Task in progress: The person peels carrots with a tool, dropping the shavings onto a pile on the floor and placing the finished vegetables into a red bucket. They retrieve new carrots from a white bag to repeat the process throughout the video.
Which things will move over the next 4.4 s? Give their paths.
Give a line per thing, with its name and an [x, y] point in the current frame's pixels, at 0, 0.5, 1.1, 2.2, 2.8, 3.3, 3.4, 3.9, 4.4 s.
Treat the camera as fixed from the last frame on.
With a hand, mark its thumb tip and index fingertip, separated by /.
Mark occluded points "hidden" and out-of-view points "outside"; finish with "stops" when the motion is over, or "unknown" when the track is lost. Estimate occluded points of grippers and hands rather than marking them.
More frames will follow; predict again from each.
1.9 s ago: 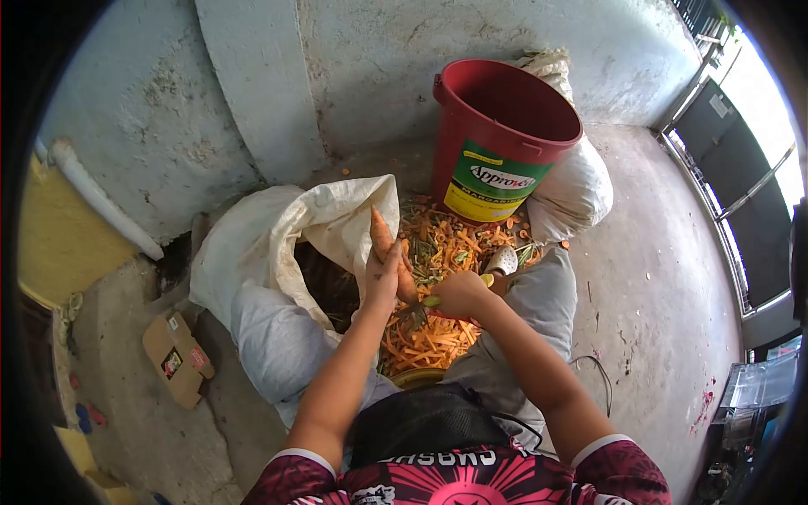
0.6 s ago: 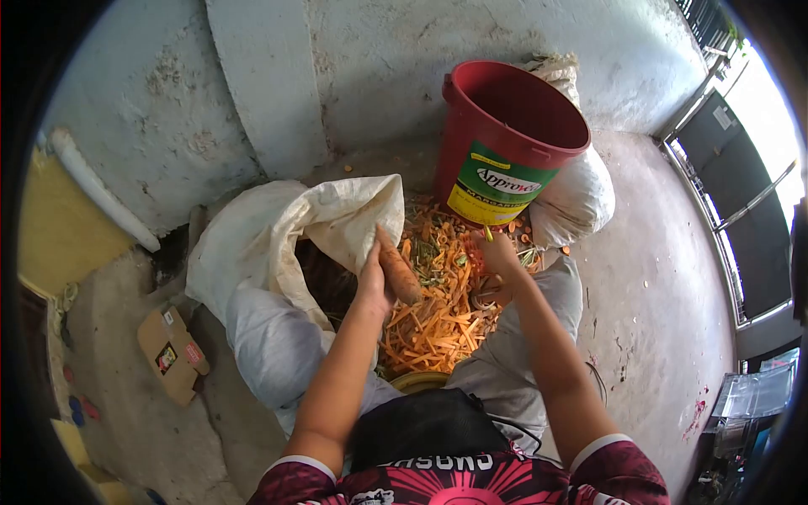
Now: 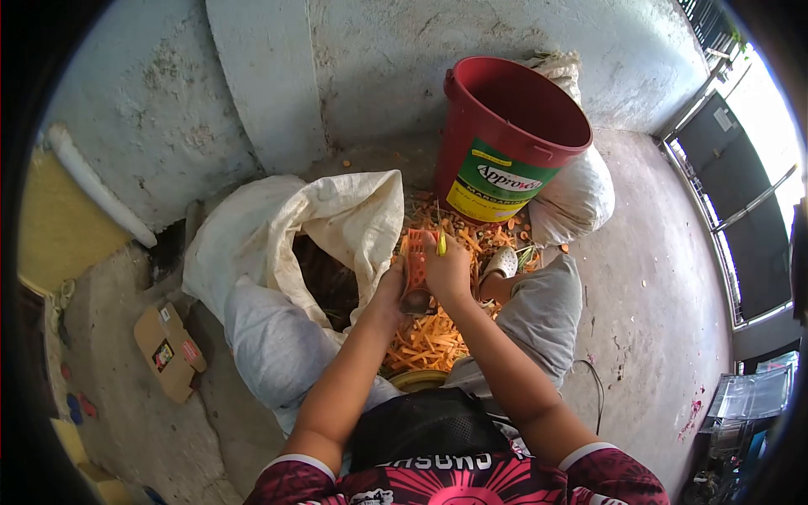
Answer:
large carrot: [414, 290] [428, 286] [423, 274] [413, 289] [431, 289] [413, 289] [412, 293] [419, 290] [427, 284]
orange plastic peeler: [419, 259] [478, 205] [486, 217] [427, 258] [486, 201] [422, 251] [422, 255] [427, 254] [488, 187]
yellow-handled knife: [441, 236] [504, 186] [513, 213] [452, 250] [507, 189] [447, 245] [446, 247] [452, 245] [510, 175]
left hand: [405, 252]/[423, 252] [424, 263]/[442, 276] [414, 254]/[437, 272] [412, 257]/[427, 260] [425, 266]/[444, 284] [412, 252]/[429, 262] [411, 254]/[427, 260] [422, 258]/[439, 268] [424, 266]/[443, 285]
right hand: [427, 233]/[429, 248] [495, 186]/[494, 199] [501, 207]/[493, 211] [436, 240]/[436, 242] [496, 199]/[502, 195] [432, 234]/[436, 238] [432, 236]/[437, 238] [440, 247]/[448, 235] [499, 174]/[502, 178]

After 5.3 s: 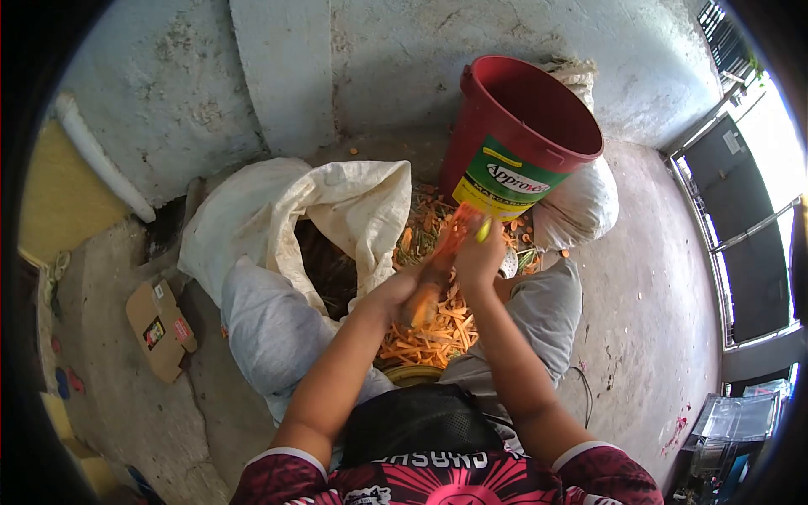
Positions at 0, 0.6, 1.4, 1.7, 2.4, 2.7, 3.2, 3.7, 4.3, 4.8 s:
large carrot: [432, 283] [420, 268] [441, 286] [427, 272] [420, 291] [441, 288] [421, 275] [417, 297] [431, 274] [426, 267]
orange plastic peeler: [456, 237] [486, 203] [480, 196] [503, 199] [430, 251] [503, 192] [450, 232] [427, 249] [509, 195] [501, 218]
yellow-handled knife: [486, 223] [517, 197] [502, 181] [527, 186] [455, 241] [523, 181] [481, 221] [451, 235] [528, 190] [525, 216]
left hand: [432, 263]/[448, 275] [416, 245]/[434, 262] [435, 268]/[450, 285] [421, 250]/[434, 262] [422, 252]/[440, 262] [434, 265]/[452, 284] [415, 246]/[436, 258] [422, 255]/[440, 265] [433, 260]/[430, 267] [435, 273]/[431, 271]
right hand: [476, 214]/[479, 216] [500, 189]/[495, 198] [496, 189]/[502, 187] [516, 185]/[516, 189] [446, 240]/[456, 233] [518, 185]/[522, 189] [460, 218]/[460, 218] [445, 244]/[455, 230] [523, 188]/[531, 187] [515, 208]/[516, 206]

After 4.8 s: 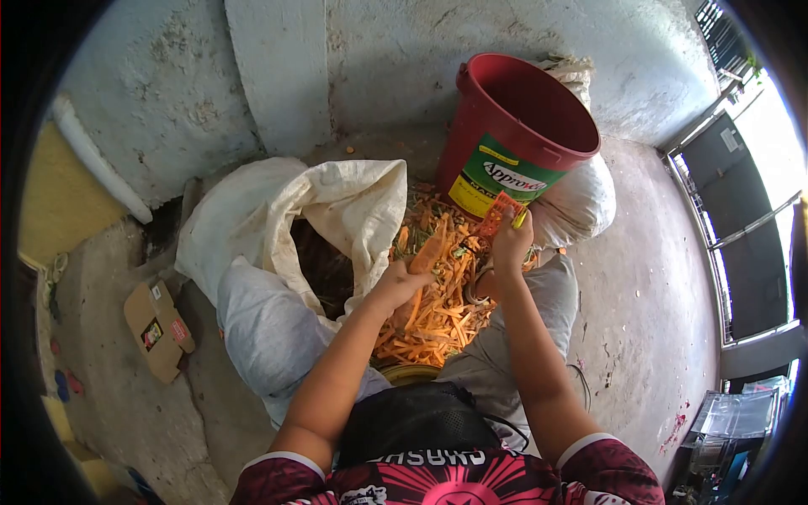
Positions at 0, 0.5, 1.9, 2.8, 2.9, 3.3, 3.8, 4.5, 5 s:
large carrot: [422, 266] [419, 278] [422, 277] [429, 286] [433, 285] [427, 266] [433, 272] [425, 274] [423, 278]
orange plastic peeler: [497, 216] [454, 240] [506, 209] [480, 213] [500, 198] [491, 244] [453, 295] [493, 228] [501, 229]
yellow-handled knife: [521, 215] [490, 231] [530, 201] [503, 204] [522, 188] [513, 232] [464, 270] [520, 234] [530, 230]
left hand: [431, 272]/[427, 270] [413, 253]/[434, 261] [419, 254]/[430, 266] [421, 260]/[437, 274] [428, 262]/[439, 274] [435, 279]/[429, 263] [438, 285]/[428, 270] [437, 282]/[421, 264] [432, 290]/[425, 266]
right hand: [511, 206]/[512, 204] [469, 226]/[468, 231] [520, 197]/[524, 198] [494, 206]/[502, 202] [513, 191]/[521, 191] [500, 230]/[500, 229] [454, 278]/[456, 270] [509, 227]/[524, 222] [517, 225]/[526, 223]

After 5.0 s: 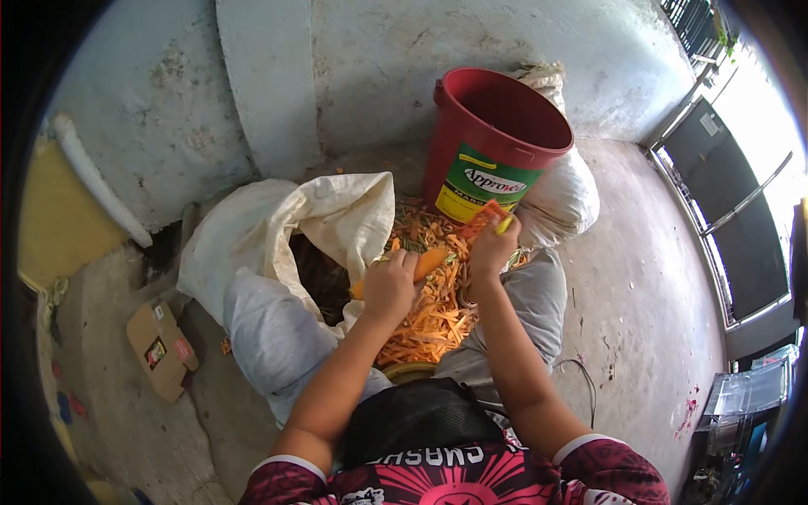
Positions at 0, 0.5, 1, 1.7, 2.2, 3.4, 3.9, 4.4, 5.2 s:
large carrot: [412, 269] [405, 253] [410, 268] [401, 264] [403, 266] [430, 274] hidden hidden hidden
orange plastic peeler: [481, 222] [441, 278] [452, 270] [438, 300] [434, 301] [421, 326] [431, 317] [475, 233] [453, 218]
yellow-handled knife: [508, 220] [469, 263] [483, 256] [441, 272] [436, 274] [413, 307] [424, 290] [480, 211] [461, 200]
left hand: [421, 280]/[413, 257] [401, 242]/[398, 244] [395, 278]/[396, 261] [405, 281]/[393, 270] [401, 280]/[390, 270] [411, 266]/[414, 263] [383, 193]/[376, 188] [351, 307]/[356, 309] [311, 244]/[296, 232]
right hand: [494, 217]/[504, 214] [452, 264]/[440, 263] [467, 254]/[452, 251] [436, 279]/[436, 281] [430, 280]/[434, 283] [418, 318]/[423, 317] [424, 298]/[429, 302] [473, 217]/[473, 217] [453, 203]/[460, 206]

